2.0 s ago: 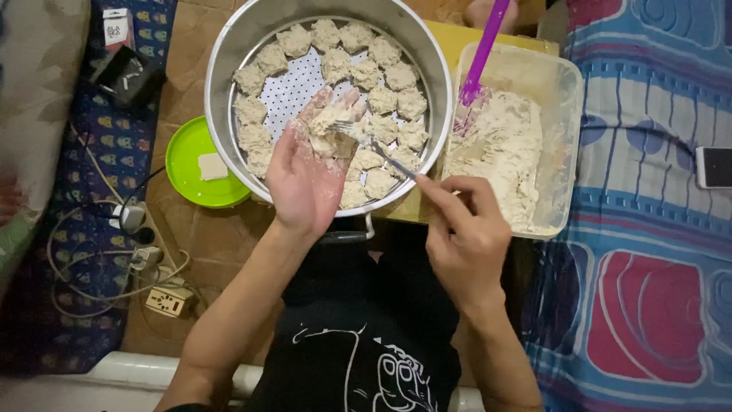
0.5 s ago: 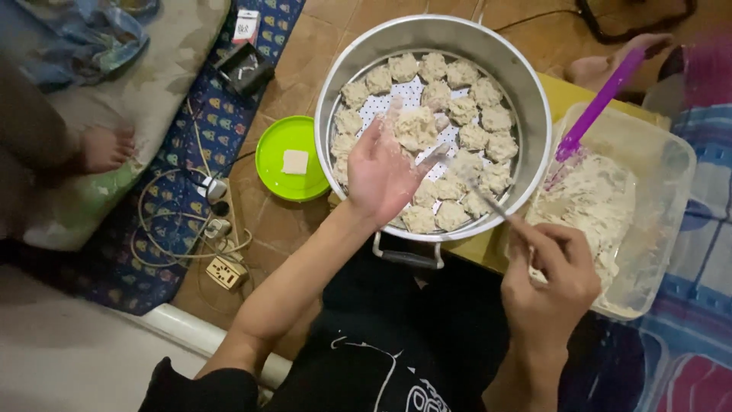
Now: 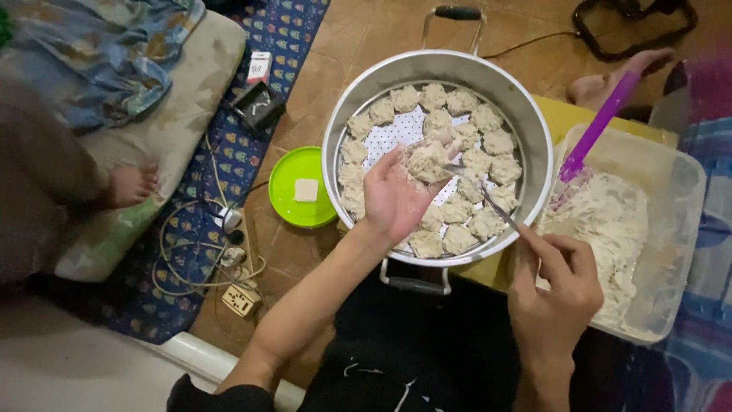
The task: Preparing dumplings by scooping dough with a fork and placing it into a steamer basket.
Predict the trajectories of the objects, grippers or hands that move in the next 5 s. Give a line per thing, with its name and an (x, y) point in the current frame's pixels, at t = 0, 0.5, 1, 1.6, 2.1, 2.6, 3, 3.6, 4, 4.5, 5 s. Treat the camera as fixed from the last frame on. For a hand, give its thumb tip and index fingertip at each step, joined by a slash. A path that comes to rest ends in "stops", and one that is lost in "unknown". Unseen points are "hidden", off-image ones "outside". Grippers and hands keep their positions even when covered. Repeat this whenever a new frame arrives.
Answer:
metal fork: (489, 200) (478, 208) (523, 223) (646, 265) (600, 251) (597, 249) (620, 262) (490, 229) (490, 234) (482, 232) (500, 231)
round filled dumpling: (429, 161) (443, 161) (424, 157) (432, 166) (428, 166) (429, 170) (431, 171) (447, 198) (438, 196) (429, 182) (421, 186)
left hand: (403, 147)/(436, 133) (409, 148)/(441, 141) (407, 144)/(429, 128) (416, 149)/(421, 156) (415, 148)/(432, 134) (404, 146)/(433, 141) (405, 151)/(443, 139) (414, 177)/(462, 164) (427, 187)/(444, 174) (427, 186)/(434, 160) (394, 177)/(423, 151)
right hand: (528, 239)/(524, 226) (519, 241)/(510, 225) (555, 258)/(558, 249) (674, 266)/(694, 277) (621, 239)/(637, 271) (607, 244)/(619, 254) (648, 266)/(650, 277) (526, 264)/(519, 248) (539, 265)/(529, 259) (538, 265)/(517, 255) (549, 265)/(537, 259)

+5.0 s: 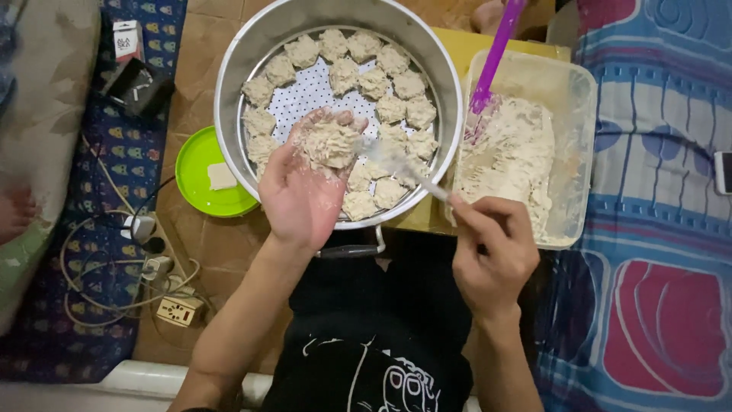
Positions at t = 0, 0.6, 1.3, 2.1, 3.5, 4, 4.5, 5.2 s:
metal fork: (416, 176) (413, 165) (409, 173) (385, 159) (389, 163) (377, 180) (395, 165) (369, 165)
round filled dumpling: (328, 145) (320, 137) (326, 132) (332, 142) (321, 128) (312, 119) (330, 127) (297, 138)
left hand: (295, 141)/(322, 106) (283, 135)/(310, 98) (296, 130)/(310, 100) (312, 133)/(339, 109) (294, 132)/(318, 92) (264, 131)/(304, 89) (278, 135)/(309, 94) (254, 126)/(286, 98)
right hand: (466, 199)/(454, 196) (464, 205)/(454, 195) (454, 198)/(454, 193) (430, 202)/(415, 175) (433, 207)/(419, 183) (427, 213)/(410, 196) (447, 202)/(428, 183) (422, 199)/(398, 181)

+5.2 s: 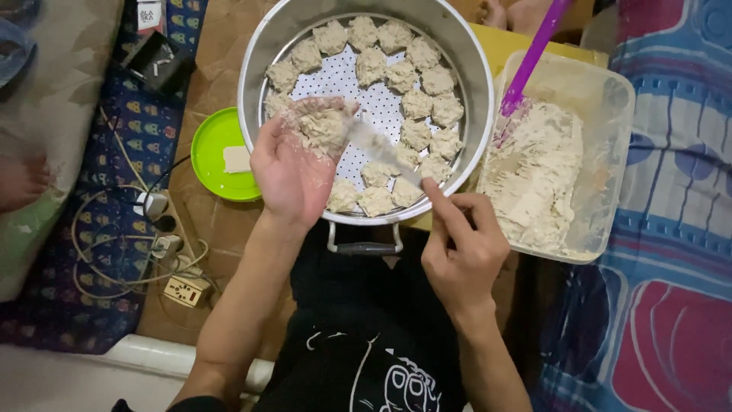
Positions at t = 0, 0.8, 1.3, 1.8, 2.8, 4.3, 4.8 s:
metal fork: (396, 162) (396, 161) (395, 162) (393, 169) (519, 172) (551, 174) (551, 173)
round filled dumpling: (323, 128) (326, 130) (337, 136) (340, 141) (318, 99) (334, 71) (334, 72)
left hand: (280, 113)/(314, 86) (293, 116)/(324, 85) (309, 118)/(337, 96) (318, 119)/(348, 103) (322, 116)/(326, 92) (334, 86)/(328, 42) (322, 78)/(314, 50)
right hand: (447, 202)/(424, 182) (443, 205)/(423, 182) (437, 208)/(420, 187) (441, 207)/(422, 187) (537, 209)/(540, 187) (569, 221)/(571, 201) (568, 218)/(568, 199)

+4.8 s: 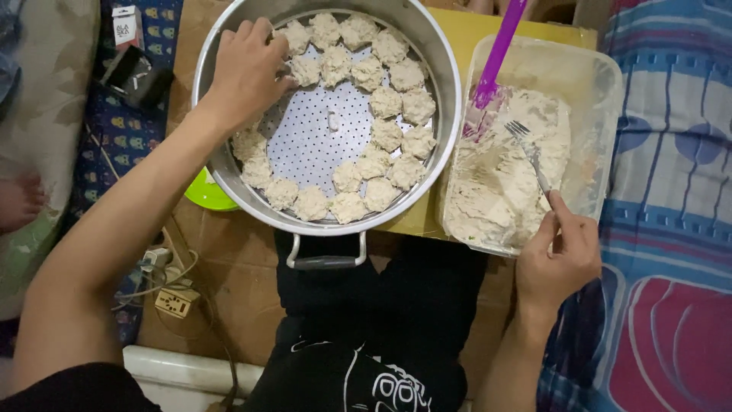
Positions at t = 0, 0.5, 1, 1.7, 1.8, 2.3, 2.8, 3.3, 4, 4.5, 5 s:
metal fork: (535, 165) (536, 165) (536, 164) (538, 165) (539, 160) (538, 156) (541, 161) (543, 162) (541, 160) (545, 161) (568, 187)
square dumpling wrapper: (207, 173) (207, 173) (207, 173) (207, 173) (207, 173) (207, 173) (212, 169) (209, 168) (149, 156) (49, 178) (305, 153)
left hand: (292, 78)/(280, 50) (269, 90)/(271, 70) (301, 89)/(279, 67) (282, 99)/(274, 98) (244, 74)/(233, 57) (228, 176)/(207, 166) (231, 166)/(215, 158) (228, 165)/(220, 165) (135, 154)/(152, 139) (112, 158)/(120, 119) (264, 122)/(291, 84)
right hand: (556, 213)/(554, 193) (557, 210)/(555, 193) (556, 213)/(554, 192) (559, 210)/(555, 191) (560, 210)/(556, 191) (561, 206)/(555, 184) (563, 209)/(557, 188) (564, 208)/(559, 188) (562, 206)/(556, 184) (565, 204)/(562, 186) (601, 216)/(592, 199)

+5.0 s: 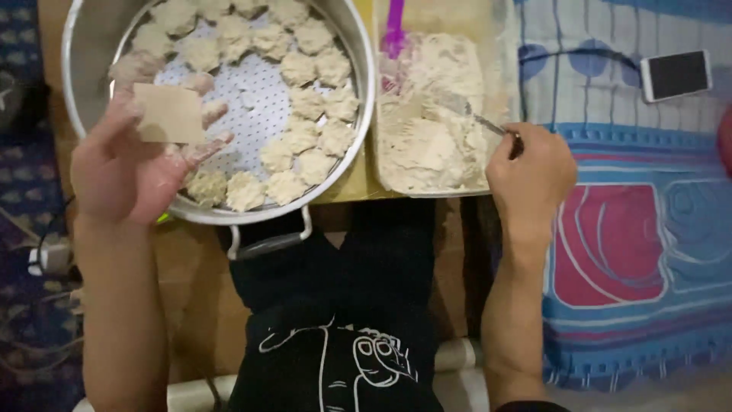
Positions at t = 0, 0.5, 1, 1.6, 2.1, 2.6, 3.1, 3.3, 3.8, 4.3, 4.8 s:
metal fork: (483, 121) (474, 126) (463, 124) (468, 133) (493, 121) (363, 166) (360, 174) (378, 175) (344, 169) (374, 160) (399, 155)
square dumpling wrapper: (168, 113) (224, 111) (191, 100) (184, 104) (262, 154) (296, 165) (264, 155) (263, 154) (233, 154) (215, 144) (229, 152)
left hand: (148, 108)/(171, 60) (195, 101)/(209, 83) (143, 88)/(177, 67) (144, 93)/(175, 69) (223, 134)/(259, 97) (265, 130)/(319, 106) (277, 141)/(288, 113) (264, 140)/(263, 102) (233, 151)/(246, 108) (253, 131)/(244, 88) (255, 134)/(271, 101)
right hand: (514, 142)/(504, 128) (494, 108)/(505, 136) (477, 108)/(489, 130) (482, 124)/(486, 141) (516, 135)/(513, 134) (405, 183)/(399, 173) (401, 196)/(396, 183) (421, 188)/(415, 186) (398, 188)/(385, 184) (417, 177)/(417, 176) (436, 181)/(434, 177)

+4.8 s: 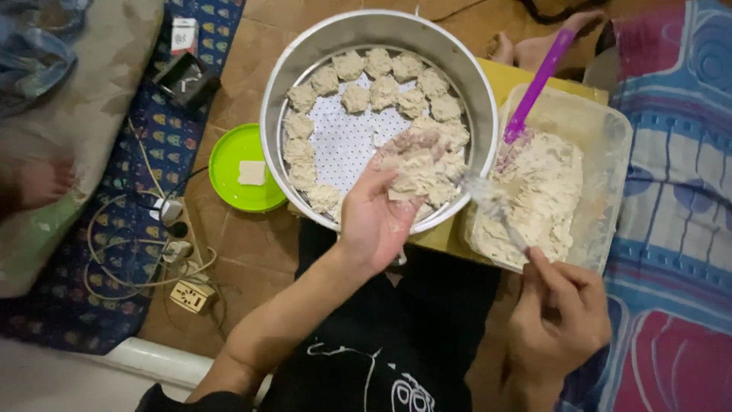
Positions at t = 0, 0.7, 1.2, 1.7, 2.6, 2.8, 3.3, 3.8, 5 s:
metal fork: (506, 222) (494, 234) (458, 233) (590, 245) (569, 202) (576, 211) (537, 215) (541, 238) (548, 238)
square dumpling wrapper: (416, 177) (409, 178) (400, 187) (350, 179) (368, 183) (371, 185) (380, 190) (375, 192) (388, 197)
left hand: (397, 168)/(416, 148) (402, 179)/(411, 132) (394, 188)/(396, 148) (336, 171)/(343, 132) (360, 177)/(366, 130) (364, 178)/(369, 129) (373, 184)/(381, 137) (370, 189)/(377, 137) (382, 187)/(390, 144)
right hand: (534, 255)/(536, 250) (517, 266)/(518, 254) (493, 270)/(484, 251) (601, 259)/(602, 262) (572, 208)/(573, 212) (579, 217)/(582, 219) (544, 219)/(545, 222) (554, 272)/(553, 261) unknown

